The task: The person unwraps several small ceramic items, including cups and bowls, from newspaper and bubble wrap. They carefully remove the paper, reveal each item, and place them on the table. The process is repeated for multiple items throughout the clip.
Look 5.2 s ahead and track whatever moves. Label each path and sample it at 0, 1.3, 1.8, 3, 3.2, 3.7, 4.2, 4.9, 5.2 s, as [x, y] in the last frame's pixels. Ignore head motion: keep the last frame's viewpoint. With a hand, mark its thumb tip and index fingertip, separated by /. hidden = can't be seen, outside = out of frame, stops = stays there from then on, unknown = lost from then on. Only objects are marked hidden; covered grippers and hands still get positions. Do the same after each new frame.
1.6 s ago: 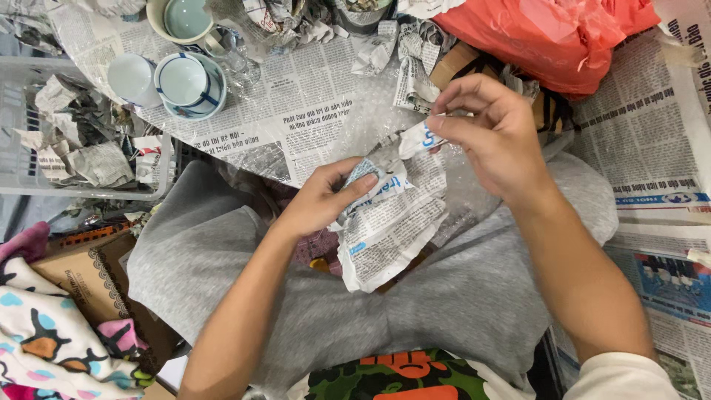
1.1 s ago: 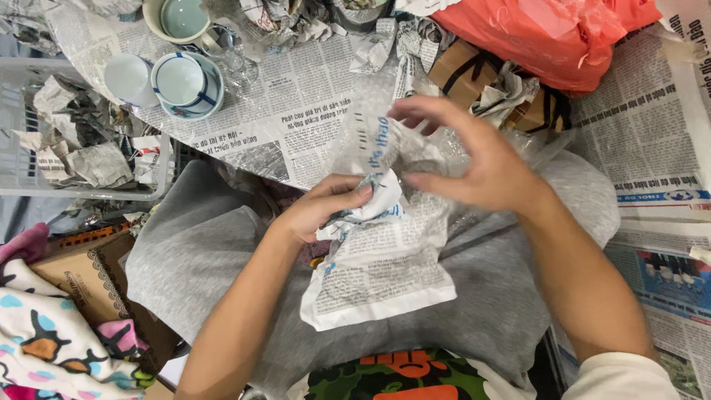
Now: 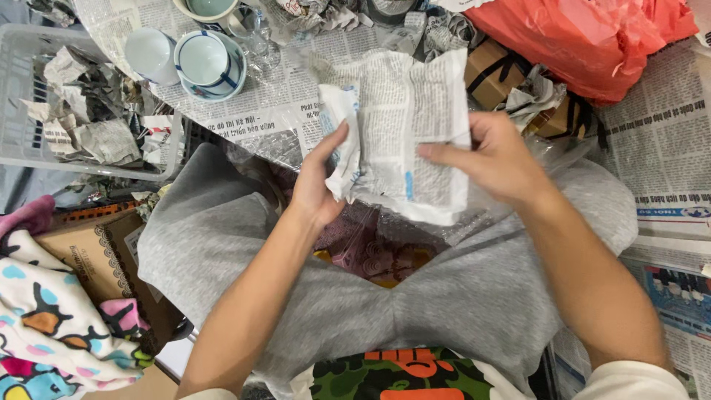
newspaper sheet with blue text box: [394, 133] [418, 138] [410, 167] [393, 216] [383, 178] [390, 133] [377, 111] [390, 124] [398, 121]
small clear glass: hidden hidden [417, 108] [274, 31] stops
left hand: [343, 129]/[364, 126] [350, 142]/[384, 142] [372, 154]/[390, 150] [391, 187]/[377, 159] [373, 161]/[364, 149] [363, 134]/[356, 124] [350, 127]/[336, 114] [349, 139]/[354, 129] [359, 151]/[344, 90]
right hand: [425, 155]/[420, 141] [390, 181]/[380, 146] [397, 121]/[434, 70] [283, 75]/[302, 22] [353, 105]/[357, 47] [412, 165]/[463, 78] [417, 146]/[445, 106] [414, 170]/[412, 136] [420, 166]/[417, 130]

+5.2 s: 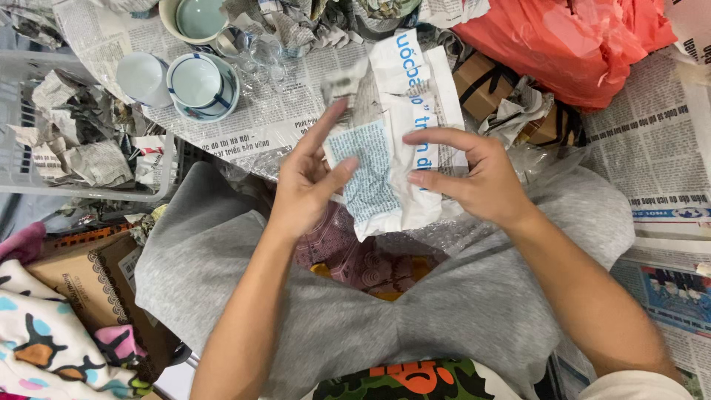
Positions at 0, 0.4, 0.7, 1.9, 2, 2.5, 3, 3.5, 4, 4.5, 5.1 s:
newspaper sheet with blue text box: [391, 136] [397, 126] [401, 119] [409, 139] [409, 135] [396, 175] [397, 164] [381, 163] [384, 182] [398, 150] [415, 205]
left hand: [354, 165]/[337, 106] [364, 196]/[368, 132] [363, 194]/[374, 163] [369, 201]/[362, 128] [366, 199]/[351, 121] [350, 157]/[354, 148] [367, 181]/[368, 157] [357, 164]/[367, 150] [360, 180]/[371, 157] [359, 170]/[367, 144] [394, 223]/[396, 212]
right hand: [414, 179]/[409, 143] [428, 167]/[422, 133] [435, 161]/[428, 132] [415, 184]/[416, 124] [414, 183]/[414, 128] [413, 170]/[422, 140] [410, 165]/[408, 147] [390, 191]/[388, 179] [423, 195]/[395, 170] [403, 164]/[412, 141] [413, 201]/[400, 183]

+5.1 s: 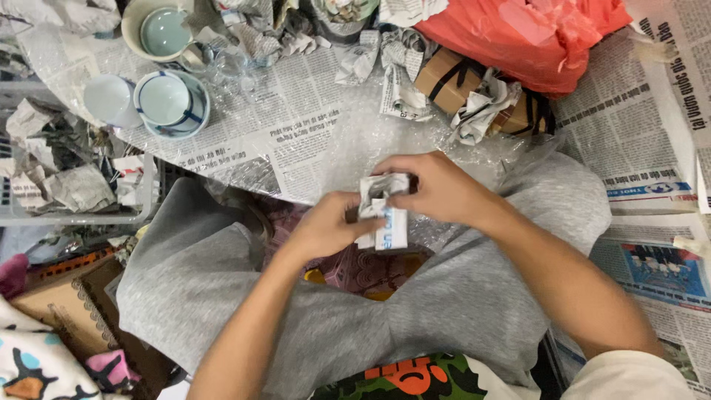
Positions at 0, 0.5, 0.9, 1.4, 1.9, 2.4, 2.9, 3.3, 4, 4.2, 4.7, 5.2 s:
newspaper sheet with blue text box: [384, 209] [372, 181] [417, 109] [407, 90] [431, 104] stops
round newspaper-wrapped bundle: hidden hidden hidden hidden hidden outside outside [335, 137] [336, 142] [339, 145] [334, 146] [355, 151]
left hand: [377, 225]/[379, 214] [355, 181]/[367, 168] [360, 175]/[368, 163] [361, 190]/[369, 173] [367, 197]/[376, 176] [357, 173]/[364, 155] [349, 140]/[357, 126] [296, 106]/[340, 105] [303, 123]/[330, 115] [307, 121]/[335, 116] [296, 121]/[333, 120] [315, 122]/[345, 128]
right hand: [393, 202]/[379, 185] [388, 190]/[382, 177] [433, 122]/[433, 111] [428, 117]/[435, 111] [435, 91]/[427, 64] [446, 61]/[446, 6] outside [364, 173]/[353, 155] [358, 203]/[356, 140] [360, 187]/[358, 138] [369, 203]/[368, 188] [379, 164]/[379, 145]

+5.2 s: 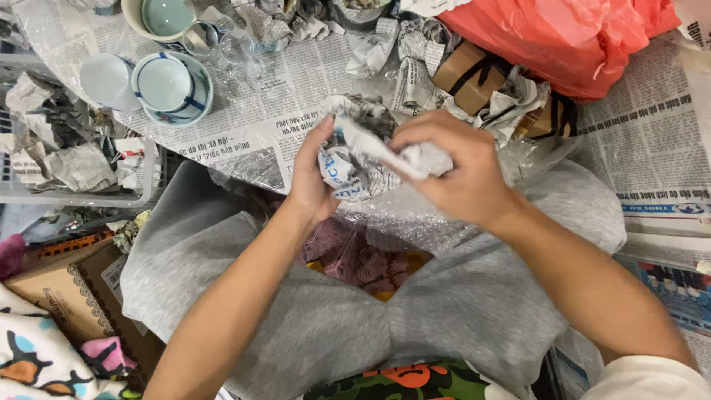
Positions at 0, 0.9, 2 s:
round newspaper-wrapped bundle: [367, 150] [346, 158] [398, 176]
left hand: [327, 117]/[357, 125] [270, 97]/[319, 84] [306, 121]/[349, 124]
right hand: [390, 165]/[391, 145] [412, 228]/[406, 220] [483, 102]/[493, 71]

